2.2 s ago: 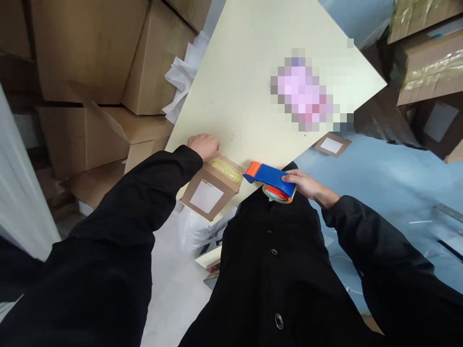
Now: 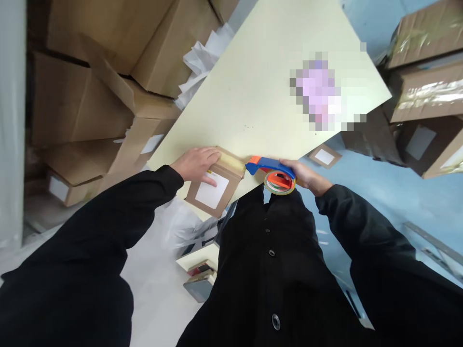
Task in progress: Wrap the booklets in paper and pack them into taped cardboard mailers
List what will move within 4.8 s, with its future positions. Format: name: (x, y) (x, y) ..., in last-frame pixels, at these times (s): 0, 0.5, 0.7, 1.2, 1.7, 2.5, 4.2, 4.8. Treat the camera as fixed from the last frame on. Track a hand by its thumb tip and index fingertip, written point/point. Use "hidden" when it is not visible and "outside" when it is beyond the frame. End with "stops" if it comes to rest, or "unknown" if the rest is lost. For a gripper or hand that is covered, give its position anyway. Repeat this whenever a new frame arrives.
blue and orange tape dispenser: (273, 173) (251, 138) (258, 146) (251, 151) (251, 151) (272, 162) (255, 153) (257, 165)
left hand: (218, 184)/(223, 160) (210, 172)/(200, 157) (211, 173)/(201, 159) (201, 177)/(190, 173) (224, 175)/(215, 152) (220, 169)/(215, 166) (223, 166)/(219, 158) (192, 163)/(188, 166)
right hand: (279, 160)/(274, 166) (247, 121)/(251, 132) (258, 132)/(264, 142) (252, 139)/(257, 146) (251, 138)/(255, 145) (274, 150)/(276, 157) (256, 140)/(261, 147) (256, 151)/(259, 159)

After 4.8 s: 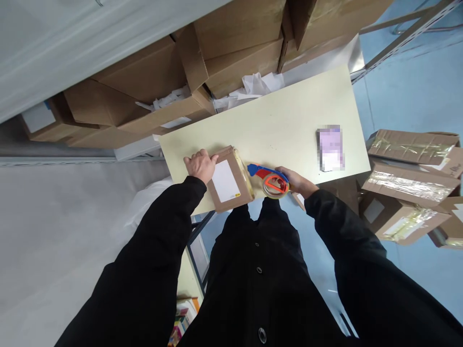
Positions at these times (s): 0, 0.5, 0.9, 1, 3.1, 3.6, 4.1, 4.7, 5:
blue and orange tape dispenser: (270, 180) (265, 174) (280, 178) (293, 186) (268, 178) (294, 157) (289, 150) (282, 142) (282, 143)
small cardboard mailer with white label: (227, 179) (227, 186) (229, 183) (228, 179) (225, 180) (217, 182) (229, 177) stops
left hand: (215, 156)/(207, 157) (235, 170)/(238, 165) (233, 165)/(232, 162) (228, 161)/(227, 158) (233, 155)/(226, 150) (216, 153)/(211, 154) (201, 173)/(201, 182) (201, 181)/(201, 181) (208, 183)/(205, 181)
right hand: (274, 169)/(274, 176) (267, 162)/(268, 168) (281, 167)/(281, 175) (296, 176)/(292, 184) (262, 164)/(263, 167) (302, 163)/(303, 161) unknown

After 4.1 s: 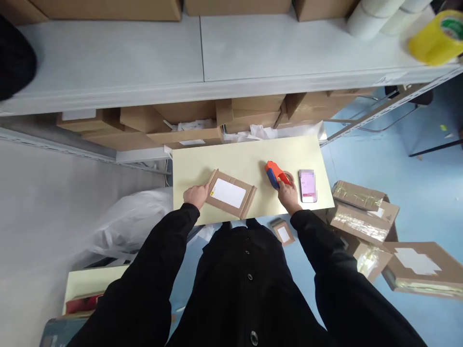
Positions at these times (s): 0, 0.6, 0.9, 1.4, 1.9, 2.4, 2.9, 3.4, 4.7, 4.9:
blue and orange tape dispenser: (279, 180) (275, 174) (274, 174) (319, 70) (296, 40) (286, 36) (287, 46) stops
small cardboard mailer with white label: (229, 194) (229, 192) (229, 192) (232, 192) (232, 193) (233, 192) (232, 193) (237, 195) (302, 203) (356, 216)
left hand: (208, 185)/(203, 195) (207, 191)/(205, 193) (211, 195)/(208, 194) (213, 195)/(210, 195) (214, 198)/(212, 199) (213, 197)/(209, 189) (218, 200)/(216, 187) (218, 195)/(210, 181) (296, 206)/(281, 187) (356, 218)/(341, 194)

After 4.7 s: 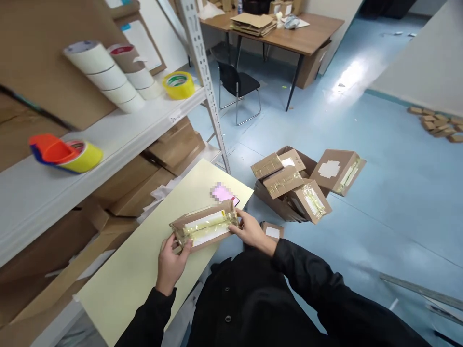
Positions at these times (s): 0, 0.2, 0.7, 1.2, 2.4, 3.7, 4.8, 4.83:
small cardboard mailer with white label: (206, 227) (242, 200) (308, 176) (314, 167) stops
left hand: (191, 240)/(180, 232) (234, 206)/(222, 194) (308, 165)/(295, 157) unknown
right hand: (229, 228)/(232, 210) (268, 207)/(274, 192) (324, 182)/(328, 181) (312, 191)/(321, 185) outside/(149, 342) outside outside outside

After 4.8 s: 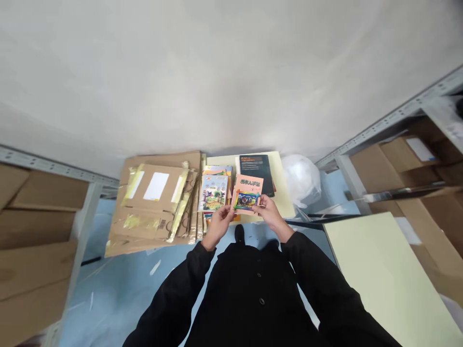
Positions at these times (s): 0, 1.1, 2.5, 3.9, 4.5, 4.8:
small pink illustrated booklet: (247, 194) (439, 336) outside outside outside outside
left hand: (237, 209)/(236, 209) (389, 306)/(370, 296) outside/(447, 332) outside outside/(438, 337) outside/(435, 336)
right hand: (251, 207)/(255, 201) outside/(438, 334) outside outside outside outside

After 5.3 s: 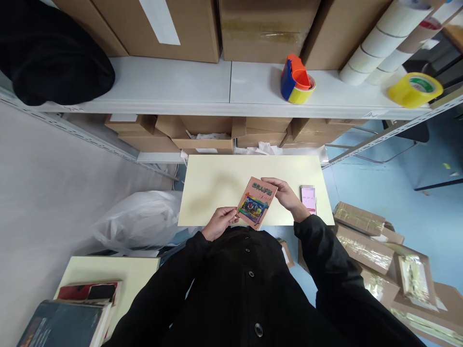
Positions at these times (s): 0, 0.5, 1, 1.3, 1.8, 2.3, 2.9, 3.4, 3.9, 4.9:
small pink illustrated booklet: (255, 202) (221, 184) (196, 166) stops
left hand: (239, 212)/(240, 213) (210, 199)/(213, 200) (188, 178)/(192, 181) (188, 177)/(191, 178) (187, 177)/(188, 178) (187, 189)/(188, 187) (194, 251)/(189, 242) (188, 273)/(183, 262) (166, 273)/(169, 261) (303, 77)/(302, 79)
right hand: (266, 190)/(263, 182) (232, 174)/(234, 175) (206, 165)/(206, 162) (207, 166)/(206, 162) (208, 166)/(208, 162) (218, 171)/(218, 168) (214, 208)/(214, 207) (202, 225)/(205, 224) (192, 220)/(192, 213) (301, 96)/(299, 89)

